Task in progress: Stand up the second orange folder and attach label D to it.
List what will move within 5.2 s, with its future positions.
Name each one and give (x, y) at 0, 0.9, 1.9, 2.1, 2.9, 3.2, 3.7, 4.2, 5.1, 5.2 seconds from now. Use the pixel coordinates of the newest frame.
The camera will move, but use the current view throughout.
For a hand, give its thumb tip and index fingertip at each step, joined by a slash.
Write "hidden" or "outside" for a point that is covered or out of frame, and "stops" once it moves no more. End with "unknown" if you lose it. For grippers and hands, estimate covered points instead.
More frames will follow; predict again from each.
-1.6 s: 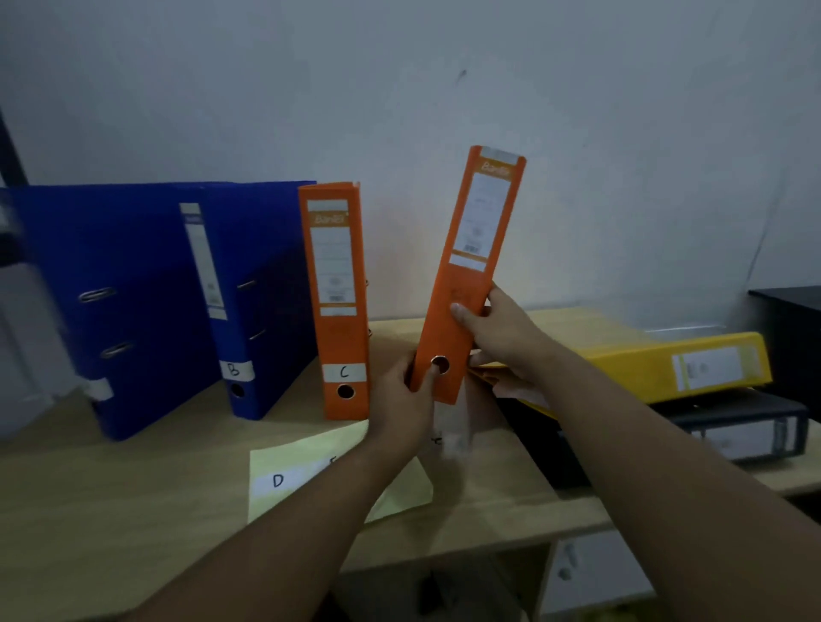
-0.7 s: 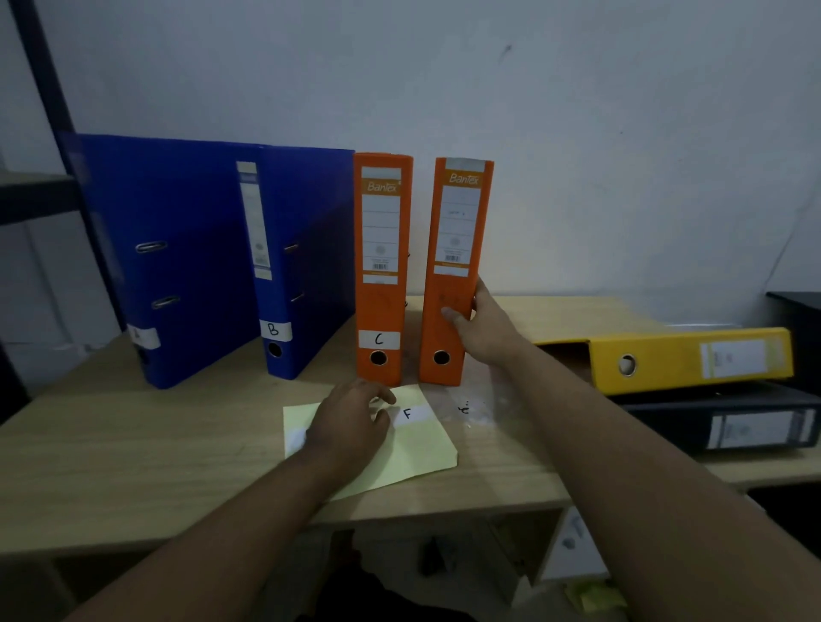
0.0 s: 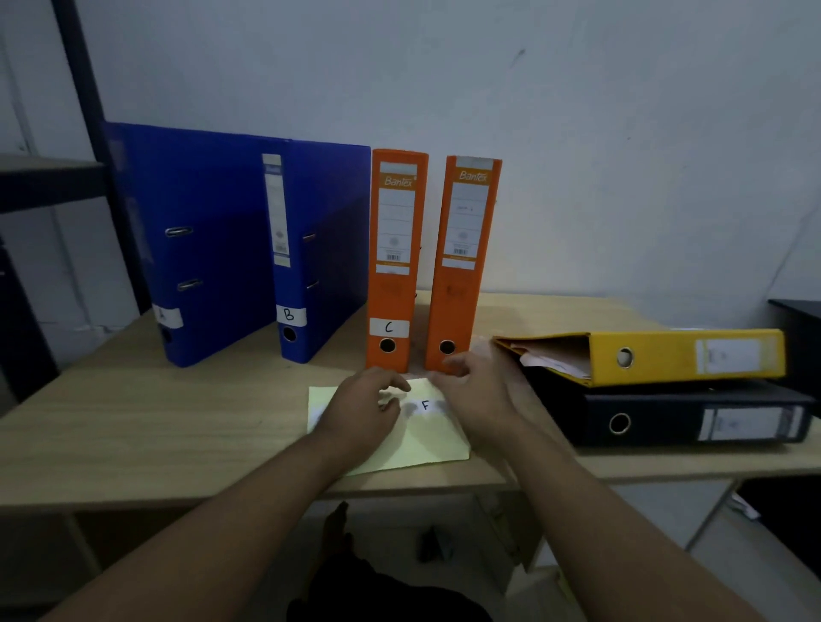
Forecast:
pale yellow backing sheet: (395, 427) (429, 390) (428, 397) (428, 397) (419, 397) (396, 401) (244, 479) (262, 452) (251, 436) (251, 436)
white label D: hidden (387, 377) (389, 388) (393, 385) (452, 359) (450, 357) (462, 353) (461, 356) (443, 359) (443, 354)
white label E: hidden hidden hidden hidden (420, 384) (391, 392) (260, 462) (266, 448) (277, 423) (277, 423)
left hand: (395, 396)/(408, 387) (373, 379)/(383, 371) (365, 389)/(362, 354) (366, 390)/(361, 353) (356, 390)/(352, 364) (320, 392)/(323, 400) (278, 388)/(277, 386) (303, 384)/(300, 374) (432, 351)/(439, 349) (431, 345)/(440, 341)
right hand: (429, 373)/(444, 360) (388, 372)/(394, 349) (377, 381)/(377, 375) (386, 375)/(383, 382) (471, 352)/(461, 350) (466, 350)/(456, 354) (480, 351)/(469, 358) (479, 351)/(468, 360) (448, 361)/(448, 349) (450, 351)/(458, 336)

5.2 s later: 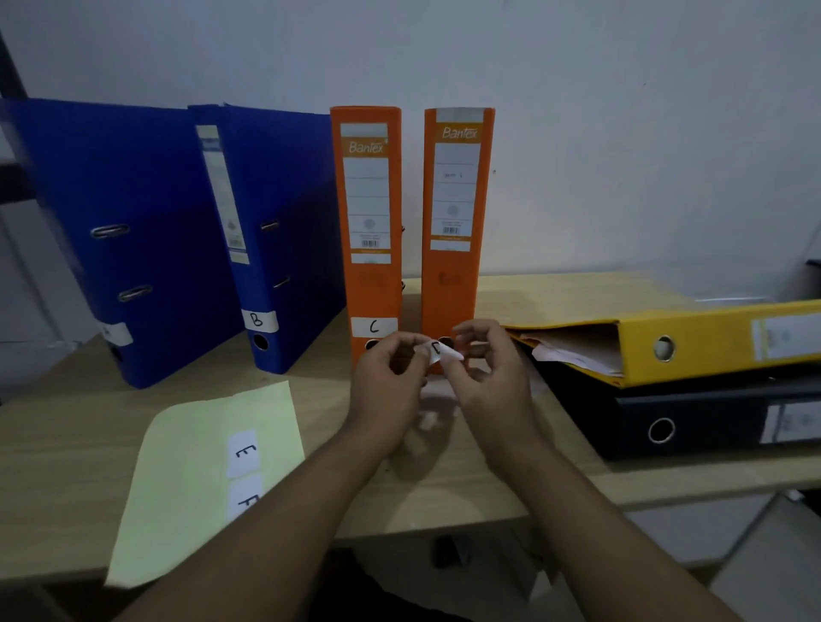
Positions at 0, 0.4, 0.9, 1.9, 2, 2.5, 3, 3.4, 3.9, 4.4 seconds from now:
white label D: (441, 351) (453, 331) (448, 329) (447, 324) (446, 324) (446, 324) stops
left hand: (423, 345)/(433, 341) (443, 329)/(443, 315) (435, 328)/(431, 318) (428, 328)/(423, 316) (428, 327)/(423, 317) (429, 325)/(424, 319) (430, 325)/(424, 317) (427, 325)/(421, 317) (442, 323)/(420, 312) (431, 327)/(416, 313)
right hand: (445, 353)/(454, 334) (464, 331)/(461, 327) (465, 329)/(462, 315) (469, 325)/(470, 314) (468, 325)/(470, 315) (469, 326)/(469, 319) (468, 327)/(469, 323) (467, 327)/(470, 324) (456, 323)/(471, 300) (451, 333)/(472, 303)

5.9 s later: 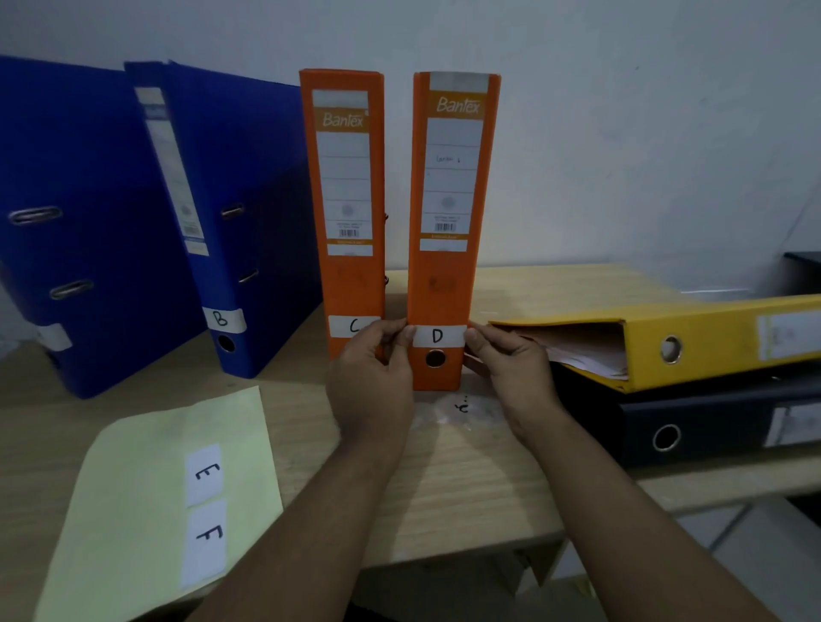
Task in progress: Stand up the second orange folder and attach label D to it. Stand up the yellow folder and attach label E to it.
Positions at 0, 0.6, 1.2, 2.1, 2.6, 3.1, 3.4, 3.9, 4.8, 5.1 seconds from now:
yellow lever arch folder: (693, 342) (693, 342) (693, 342) (693, 342) (693, 342) (710, 335) (704, 333) (644, 256) (545, 263) (541, 258)
left hand: (408, 324)/(403, 320) (415, 339)/(408, 323) (394, 351)/(400, 326) (426, 360)/(437, 361) (489, 360)/(511, 346) (681, 335)/(622, 276) (675, 333)/(637, 335) (595, 359)/(553, 319) (530, 383)/(514, 351) (512, 372)/(507, 342)
right hand: (468, 333)/(465, 317) (465, 344)/(462, 321) (468, 327)/(462, 323) (452, 326)/(471, 314) (582, 334)/(579, 346) (746, 335)/(811, 331) (748, 325)/outside (665, 278)/(794, 213) (550, 313)/(639, 233) (548, 319)/(590, 258)

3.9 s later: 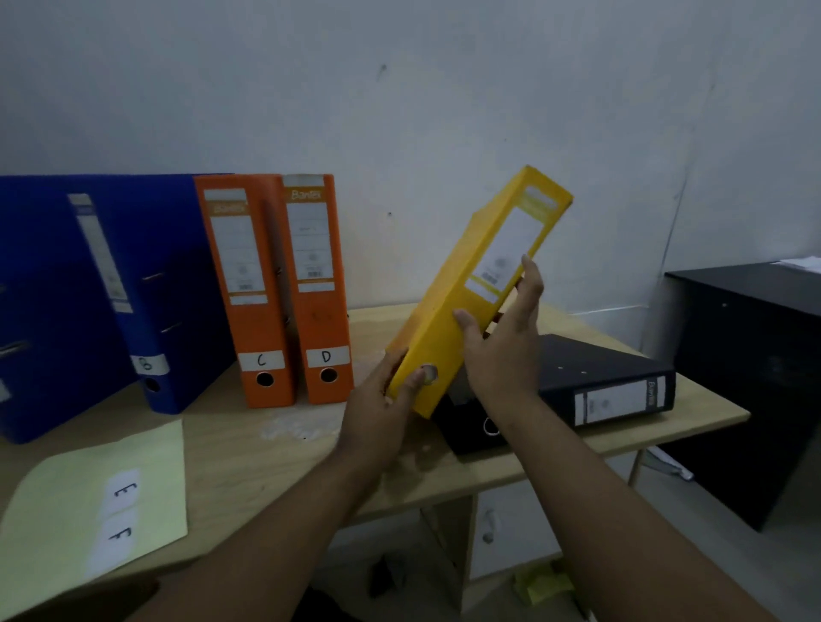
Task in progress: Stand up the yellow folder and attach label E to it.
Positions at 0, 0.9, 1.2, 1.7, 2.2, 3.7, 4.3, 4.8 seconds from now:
yellow lever arch folder: (477, 289) (408, 299) (407, 295) (400, 297) (397, 300) (385, 299) stops
pale yellow backing sheet: (96, 507) (96, 507) (96, 507) (96, 507) (96, 507) (212, 486) (217, 492) (230, 486)
white label E: (123, 489) (123, 489) (123, 489) (123, 489) (123, 489) (233, 465) (235, 462) (240, 460)
left hand: (423, 367)/(407, 341) (396, 393)/(389, 369) (384, 386)/(384, 363) (385, 390)/(375, 366) (370, 420)/(366, 390) (200, 466)/(149, 461) (212, 459)/(173, 439) (201, 441)/(184, 438)
right hand: (465, 305)/(530, 256) (395, 336)/(438, 275) (398, 341)/(425, 294) (396, 342)/(415, 311) (404, 355)/(431, 315) (207, 492)/(224, 453) (267, 478)/(231, 429) (259, 454)/(239, 439)

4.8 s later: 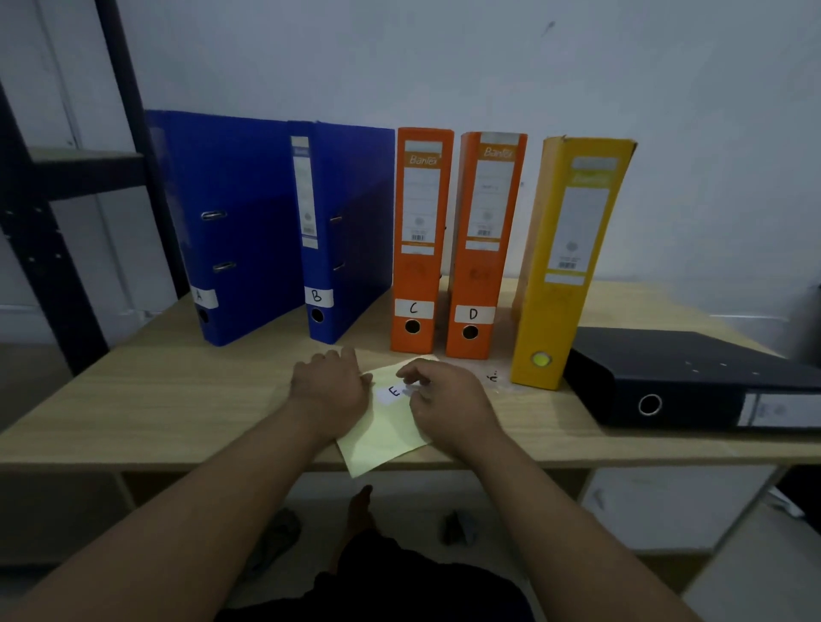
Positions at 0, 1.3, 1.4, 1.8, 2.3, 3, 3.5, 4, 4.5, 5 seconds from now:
pale yellow backing sheet: (385, 413) (390, 387) (390, 389) (393, 396) (389, 394) (399, 396) (401, 399) (398, 396) (397, 395) (371, 396)
white label E: (393, 392) (383, 375) (383, 379) (385, 385) (383, 381) (390, 378) (395, 378) (407, 370) (423, 358) (454, 343)
left hand: (366, 370)/(347, 365) (358, 365)/(360, 348) (358, 367)/(361, 350) (356, 367)/(369, 362) (353, 364)/(363, 361) (367, 367)/(373, 367) (384, 372)/(375, 358) (371, 369)/(367, 357) (371, 372)/(362, 362) (339, 377)/(319, 370)
right hand: (418, 390)/(400, 374) (385, 398)/(391, 370) (384, 400)/(389, 374) (383, 401)/(389, 375) (382, 400)/(386, 376) (398, 382)/(397, 386) (404, 376)/(403, 384) (424, 361)/(421, 367) (449, 352)/(443, 355) (466, 345)/(458, 347)

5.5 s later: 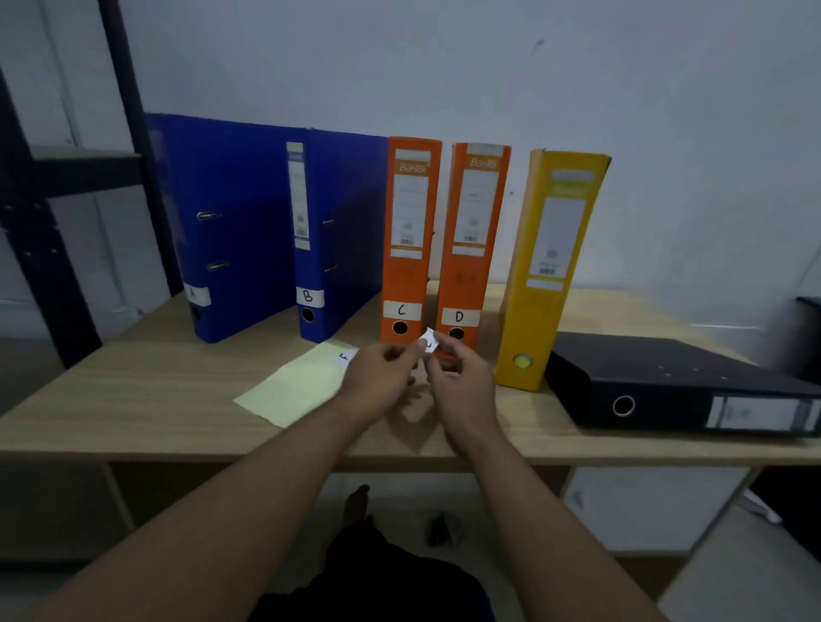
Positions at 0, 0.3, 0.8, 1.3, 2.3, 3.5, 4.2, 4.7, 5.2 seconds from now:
white label E: (428, 341) (419, 342) (478, 353) (531, 329) (535, 338) (533, 335) (529, 341) stops
left hand: (423, 336)/(420, 350) (409, 343)/(414, 346) (463, 353)/(465, 338) (514, 334)/(517, 329) (517, 340)/(519, 334) (518, 338)/(509, 329) (516, 338)/(510, 337) stops
right hand: (429, 353)/(436, 327) (422, 353)/(430, 327) (497, 349)/(488, 338) (539, 328)/(542, 317) (534, 342)/(538, 320) (552, 339)/(553, 336) (544, 344)/(545, 345) stops

